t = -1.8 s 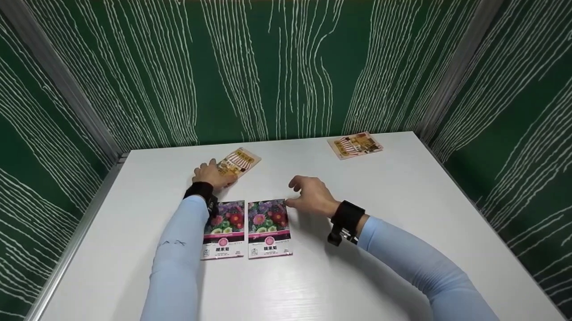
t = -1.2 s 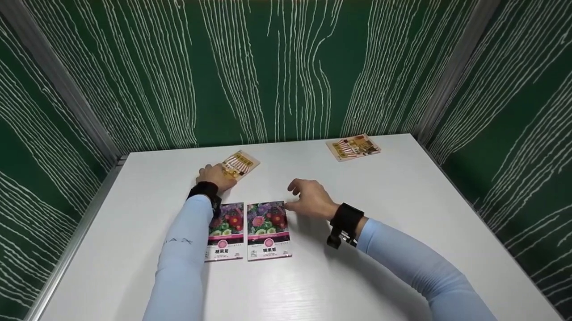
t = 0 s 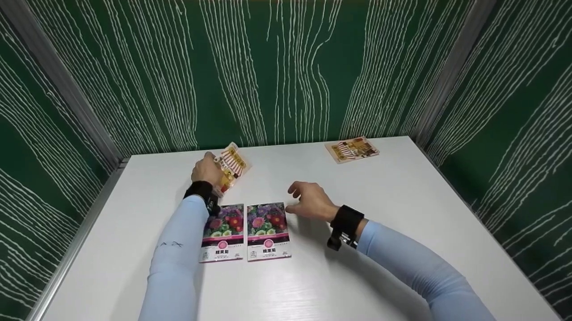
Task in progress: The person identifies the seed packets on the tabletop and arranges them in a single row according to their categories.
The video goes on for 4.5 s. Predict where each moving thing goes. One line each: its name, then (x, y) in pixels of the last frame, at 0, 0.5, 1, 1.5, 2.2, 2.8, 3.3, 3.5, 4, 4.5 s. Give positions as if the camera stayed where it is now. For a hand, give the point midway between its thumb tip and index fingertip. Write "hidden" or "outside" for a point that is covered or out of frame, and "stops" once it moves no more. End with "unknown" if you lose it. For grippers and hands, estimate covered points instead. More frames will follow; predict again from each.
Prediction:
orange seed packet with striped awning: (228, 169) (225, 167) (231, 164) (244, 166) (269, 170) (287, 182) (295, 187) (299, 189) (310, 199) (313, 210)
left hand: (229, 161) (223, 161) (228, 159) (241, 165) (266, 173) (284, 185) (293, 189) (296, 190) (307, 201) (310, 210)
right hand: (299, 200) (299, 199) (298, 197) (299, 189) (303, 168) (311, 160) (316, 169) (318, 170) (326, 178) (327, 190)

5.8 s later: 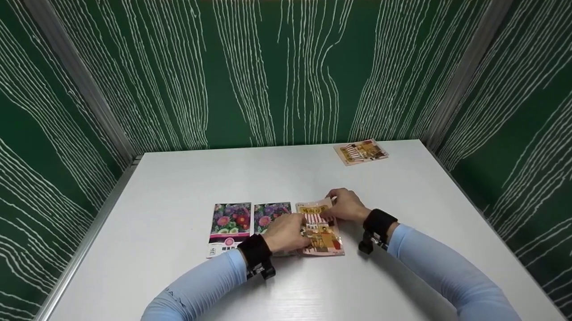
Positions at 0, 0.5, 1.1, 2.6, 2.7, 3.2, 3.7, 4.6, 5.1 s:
left hand: (318, 235) (317, 237) (320, 234) (316, 218) stops
right hand: (334, 207) (334, 204) (331, 209) (345, 183) (347, 182) (357, 170) (358, 172) (353, 172) (351, 170)

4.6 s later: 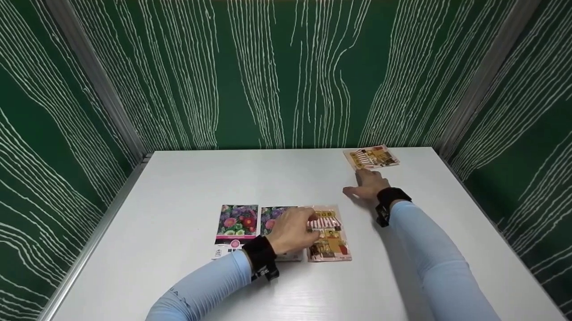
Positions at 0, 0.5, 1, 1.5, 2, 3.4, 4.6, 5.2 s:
orange seed packet with striped awning: (371, 158) (371, 158) (371, 158) (372, 159) (372, 167) (378, 180) (388, 206) (387, 222)
left hand: (329, 225) (326, 224) (326, 224) (328, 228) (328, 228) (324, 229) (299, 212) (286, 199)
right hand: (362, 178) (360, 176) (362, 174) (360, 180) (359, 188) (387, 189) (396, 200) (395, 215)

